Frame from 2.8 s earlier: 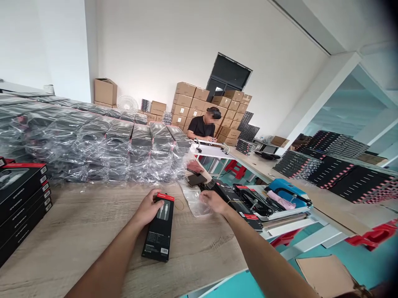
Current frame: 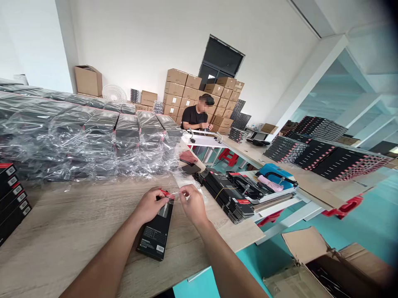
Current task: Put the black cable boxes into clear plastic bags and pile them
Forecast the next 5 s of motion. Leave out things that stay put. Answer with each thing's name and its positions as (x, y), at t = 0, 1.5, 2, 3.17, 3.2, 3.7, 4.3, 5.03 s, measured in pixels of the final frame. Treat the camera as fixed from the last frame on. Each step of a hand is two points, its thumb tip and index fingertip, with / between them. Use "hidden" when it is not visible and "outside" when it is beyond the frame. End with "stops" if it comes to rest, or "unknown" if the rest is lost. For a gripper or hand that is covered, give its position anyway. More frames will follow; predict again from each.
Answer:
black cable box with red top: (157, 226) (160, 226) (163, 223) (174, 200) (174, 200) (178, 201) (179, 198) (189, 185)
clear plastic bag: (176, 190) (177, 186) (181, 184) (177, 171) (178, 171) (182, 188) (181, 193) (188, 190)
left hand: (168, 199)/(166, 202) (169, 202)/(170, 191) (169, 196)/(170, 188) (168, 186)/(166, 178) (168, 186)/(166, 179) (169, 211)/(171, 197) (173, 213)/(176, 201) (186, 211)/(183, 201)
right hand: (183, 193)/(180, 192) (182, 193)/(177, 191) (187, 197)/(185, 199) (187, 188)/(191, 181) (187, 190)/(191, 179) (187, 200)/(185, 194) (187, 196)/(185, 191) (193, 199)/(188, 195)

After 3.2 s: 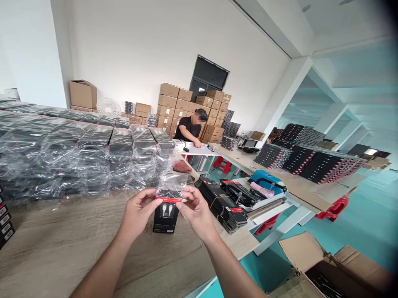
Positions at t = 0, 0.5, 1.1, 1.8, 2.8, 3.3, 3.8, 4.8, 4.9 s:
black cable box with red top: (166, 212) (171, 212) (172, 209) (181, 195) hidden hidden hidden hidden hidden
black cable box with red top: outside outside outside outside outside outside (145, 210) (152, 232) (152, 233)
clear plastic bag: (170, 182) (174, 198) (173, 204) (180, 200) hidden hidden hidden hidden hidden
left hand: (160, 198)/(159, 190) (163, 224)/(164, 208) (166, 225)/(169, 213) (179, 223)/(176, 212) (163, 207)/(167, 204) (151, 198)/(149, 202) (120, 184)/(144, 187) (152, 204)/(154, 203) (151, 204)/(153, 203)
right hand: (178, 201)/(182, 189) (180, 211)/(178, 204) (179, 207)/(178, 202) (186, 209)/(181, 205) (175, 172)/(173, 173) outside (133, 248)/(115, 232) (180, 196)/(188, 194) (181, 197)/(188, 195)

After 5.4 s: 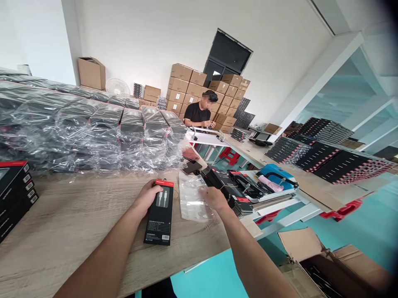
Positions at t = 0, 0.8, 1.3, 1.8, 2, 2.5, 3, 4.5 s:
black cable box with red top: (160, 213) (159, 213) (160, 212) (160, 211) (159, 212) (168, 250) (165, 238) (157, 218)
clear plastic bag: hidden hidden hidden (191, 196) (191, 196) (191, 194) (195, 189) (183, 181)
left hand: (163, 188)/(164, 182) (163, 188)/(162, 179) (162, 188)/(159, 178) (162, 189)/(160, 179) (163, 188)/(161, 178) (185, 222)/(193, 213) (180, 211)/(188, 203) (160, 195)/(163, 182)
right hand: (199, 191)/(204, 197) (201, 172)/(201, 171) (191, 194)/(192, 195) (191, 204)/(191, 208) (190, 210)/(191, 212) (193, 203)/(194, 210) (200, 175)/(199, 178) (188, 179)/(186, 180)

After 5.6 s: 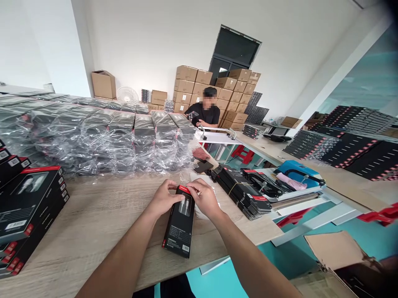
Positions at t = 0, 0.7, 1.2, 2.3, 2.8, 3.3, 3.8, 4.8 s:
black cable box with red top: (180, 221) (174, 213) (173, 220) (175, 203) (180, 197) (180, 196) (198, 185) hidden
clear plastic bag: (189, 182) (187, 181) (187, 183) (182, 168) (182, 185) (182, 192) (196, 191) hidden
left hand: (183, 197)/(178, 185) (179, 189)/(179, 183) (180, 196)/(182, 189) (175, 180)/(175, 177) (171, 209)/(172, 201) unknown
right hand: (190, 186)/(185, 187) (196, 184)/(197, 187) (191, 188)/(194, 187) (193, 184)/(191, 187) (185, 210)/(184, 201) (182, 214)/(181, 197) (206, 182)/(202, 181) unknown

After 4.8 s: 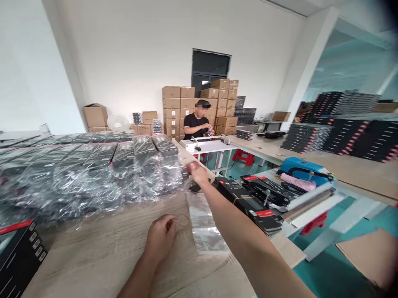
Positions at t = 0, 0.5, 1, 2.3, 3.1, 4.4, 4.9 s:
black cable box with red top: (11, 244) (11, 244) (137, 228) (165, 254) outside (172, 264) (173, 264)
clear plastic bag: (204, 222) (204, 222) (204, 222) (201, 227) (207, 204) (172, 216) (179, 221)
left hand: (177, 221)/(179, 218) (162, 212)/(160, 220) (130, 203)/(148, 202) (163, 228)/(168, 221) (190, 263)/(201, 231) (176, 225)/(179, 226) (178, 228)/(174, 234)

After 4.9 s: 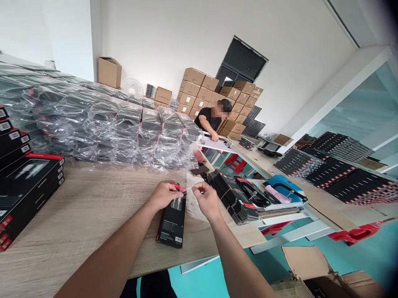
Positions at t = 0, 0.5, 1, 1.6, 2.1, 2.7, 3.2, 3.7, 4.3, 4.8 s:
black cable box with red top: (172, 217) (172, 214) (169, 220) (169, 215) (170, 210) (177, 197) (188, 197) (189, 193) (204, 183) hidden
clear plastic bag: (187, 189) (185, 184) (193, 181) (191, 182) (187, 177) (188, 164) (194, 188) (195, 190) (211, 190) hidden
left hand: (183, 194)/(178, 197) (180, 191)/(180, 192) (179, 201)/(179, 188) (179, 196)/(182, 185) (174, 187)/(178, 181) (179, 178)/(176, 172) (174, 211)/(176, 202) (180, 207)/(183, 198) (195, 206)/(192, 189) (181, 194)/(182, 190)
right hand: (193, 187)/(193, 190) (195, 186)/(193, 186) (189, 192)/(186, 193) (190, 191)/(182, 189) (192, 190)/(191, 193) (195, 181)/(197, 184) (190, 203)/(189, 192) (194, 196)/(192, 188) (210, 188)/(203, 186) unknown

